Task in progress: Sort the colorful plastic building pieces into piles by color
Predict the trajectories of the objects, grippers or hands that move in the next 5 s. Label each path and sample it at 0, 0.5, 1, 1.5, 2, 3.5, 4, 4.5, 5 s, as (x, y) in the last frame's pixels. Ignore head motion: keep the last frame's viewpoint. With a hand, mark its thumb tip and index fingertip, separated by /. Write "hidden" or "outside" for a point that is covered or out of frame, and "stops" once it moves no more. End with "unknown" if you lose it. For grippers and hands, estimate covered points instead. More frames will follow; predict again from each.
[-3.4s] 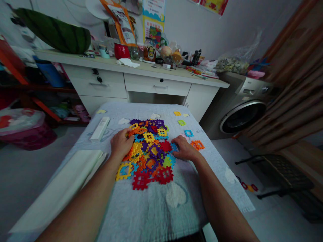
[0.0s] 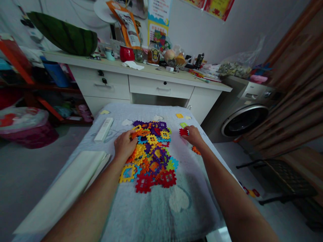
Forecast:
solid red square building piece: (184, 132) (188, 128) (202, 155) (204, 166) (207, 164) stops
purple triangular building piece: hidden hidden hidden hidden hidden hidden (164, 150) (165, 148) (169, 131)
right hand: (183, 135)/(184, 130) (187, 131)/(188, 127) (202, 160)/(201, 152) (201, 170)/(200, 164) (195, 149)/(198, 144) (179, 161)/(177, 154) (165, 152)/(164, 151) (165, 154)/(167, 151) (169, 125)/(173, 128)

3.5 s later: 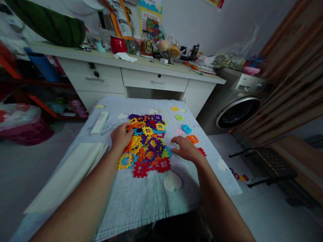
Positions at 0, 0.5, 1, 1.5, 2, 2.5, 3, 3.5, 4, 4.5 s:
purple triangular building piece: hidden (159, 140) (159, 138) (163, 122) (158, 105) (158, 107) stops
small purple building piece: hidden hidden hidden hidden hidden hidden (158, 117) (157, 113) (160, 108) (157, 106)
right hand: (173, 149)/(171, 144) (160, 142)/(159, 141) (160, 144)/(162, 140) (163, 117)/(168, 119) (161, 106)/(165, 108) (162, 110)/(162, 109) (160, 117)/(161, 117) (160, 111)/(161, 111) (162, 109)/(163, 109) (157, 111)/(157, 111)

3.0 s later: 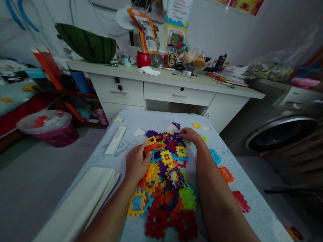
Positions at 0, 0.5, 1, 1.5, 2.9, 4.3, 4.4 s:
small purple building piece: (178, 136) (177, 132) (180, 125) (177, 124) stops
right hand: (180, 136)/(181, 135) (181, 130)/(182, 129) (183, 127)/(184, 126) (178, 130)/(177, 128) (182, 128)/(179, 125) (182, 140)/(181, 138) (182, 137)/(182, 136)

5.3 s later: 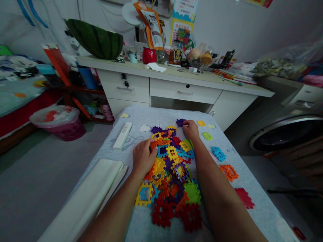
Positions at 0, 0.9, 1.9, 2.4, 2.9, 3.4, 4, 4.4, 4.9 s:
purple lattice building piece: (172, 133) (172, 133) (172, 133) (171, 133) (172, 133) (184, 122) stops
small yellow building piece: (172, 128) (172, 128) (172, 128) (172, 128) (172, 128) (172, 128) (172, 128) (173, 132) (177, 137)
right hand: (184, 126)/(183, 124) (176, 133)/(173, 133) (173, 134)/(173, 132) (173, 134)/(173, 132) (175, 134)/(174, 132) (189, 122)/(189, 122) (188, 125)/(185, 123) (177, 132)/(173, 128) (181, 132)/(179, 133)

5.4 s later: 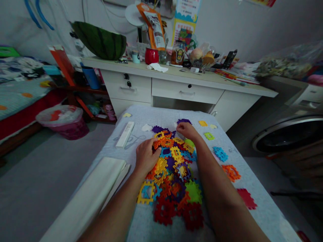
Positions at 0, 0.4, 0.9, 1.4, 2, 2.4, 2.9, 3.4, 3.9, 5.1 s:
purple plastic building piece: (174, 134) (175, 133) (176, 131) (179, 122) stops
yellow square frame building piece: (159, 135) (159, 135) (159, 135) (159, 135) (159, 135) (159, 135) (159, 135) (159, 135) (160, 136) (183, 121)
right hand: (178, 131)/(176, 132) (177, 136)/(175, 132) (180, 130)/(181, 131) (183, 122)/(185, 124) (186, 125)/(186, 126) (185, 126)/(184, 127) (173, 128)/(172, 128) (167, 134)/(164, 132) (168, 135)/(165, 134) (187, 120)/(186, 119)

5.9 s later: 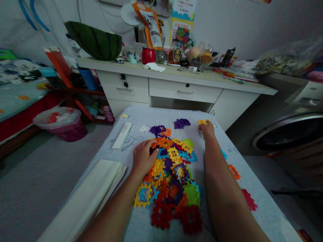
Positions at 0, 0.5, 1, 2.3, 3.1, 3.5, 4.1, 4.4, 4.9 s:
yellow openwork building piece: (180, 144) (180, 144) (178, 144) (178, 125) (184, 118) (186, 116) (185, 116) (185, 116) (191, 117)
right hand: (198, 124)/(202, 119) (180, 137)/(179, 136) (175, 143)/(175, 143) (181, 125)/(183, 124) (184, 122)/(184, 117) (185, 122)/(185, 116) (184, 122)/(185, 116) (184, 122)/(184, 116) (188, 123)/(190, 116)

